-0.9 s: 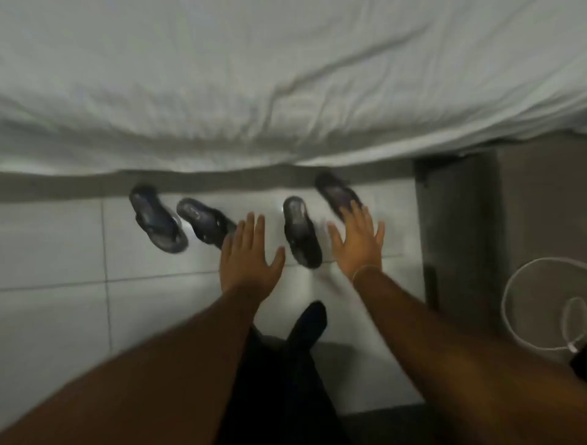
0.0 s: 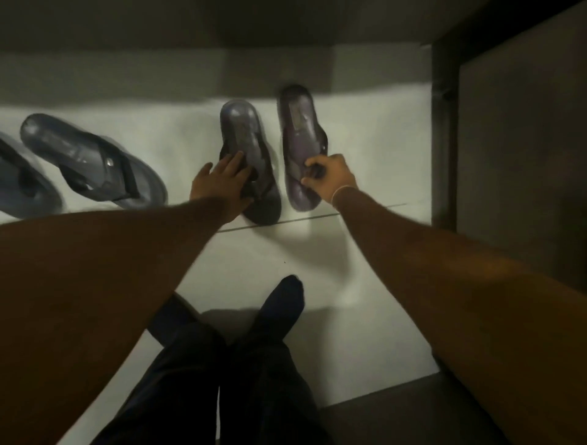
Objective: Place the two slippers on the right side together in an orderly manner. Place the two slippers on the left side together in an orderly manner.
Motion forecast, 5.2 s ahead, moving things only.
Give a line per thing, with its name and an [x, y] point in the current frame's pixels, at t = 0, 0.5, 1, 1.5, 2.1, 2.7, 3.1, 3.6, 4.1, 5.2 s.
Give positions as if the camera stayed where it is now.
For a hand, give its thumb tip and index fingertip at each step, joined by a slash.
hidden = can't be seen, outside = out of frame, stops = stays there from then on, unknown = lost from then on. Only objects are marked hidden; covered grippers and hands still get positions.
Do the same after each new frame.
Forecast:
dark brown flip-flop: [303, 147] [293, 161] [294, 154] [295, 155] [299, 158] stops
blue-grey flip-flop: [94, 165] [94, 165] [94, 165] [94, 165] [94, 165] [78, 166] [37, 175] [21, 188] [24, 188] [13, 186]
blue-grey flip-flop: [18, 182] [18, 182] [18, 182] [18, 182] [18, 182] outside outside outside outside outside
left hand: [253, 197]/[252, 163] [247, 204]/[255, 164] [259, 204]/[258, 162] [257, 206]/[258, 159] [65, 209]/[5, 177] [2, 215]/outside outside outside outside outside
right hand: [301, 186]/[306, 169] [293, 199]/[298, 179] [294, 192]/[299, 165] [295, 194]/[300, 166] [210, 202]/[218, 157] [95, 195]/[93, 157] [52, 217]/[50, 179] [36, 232]/[35, 194] [42, 237]/[39, 193] [37, 233]/[32, 186]

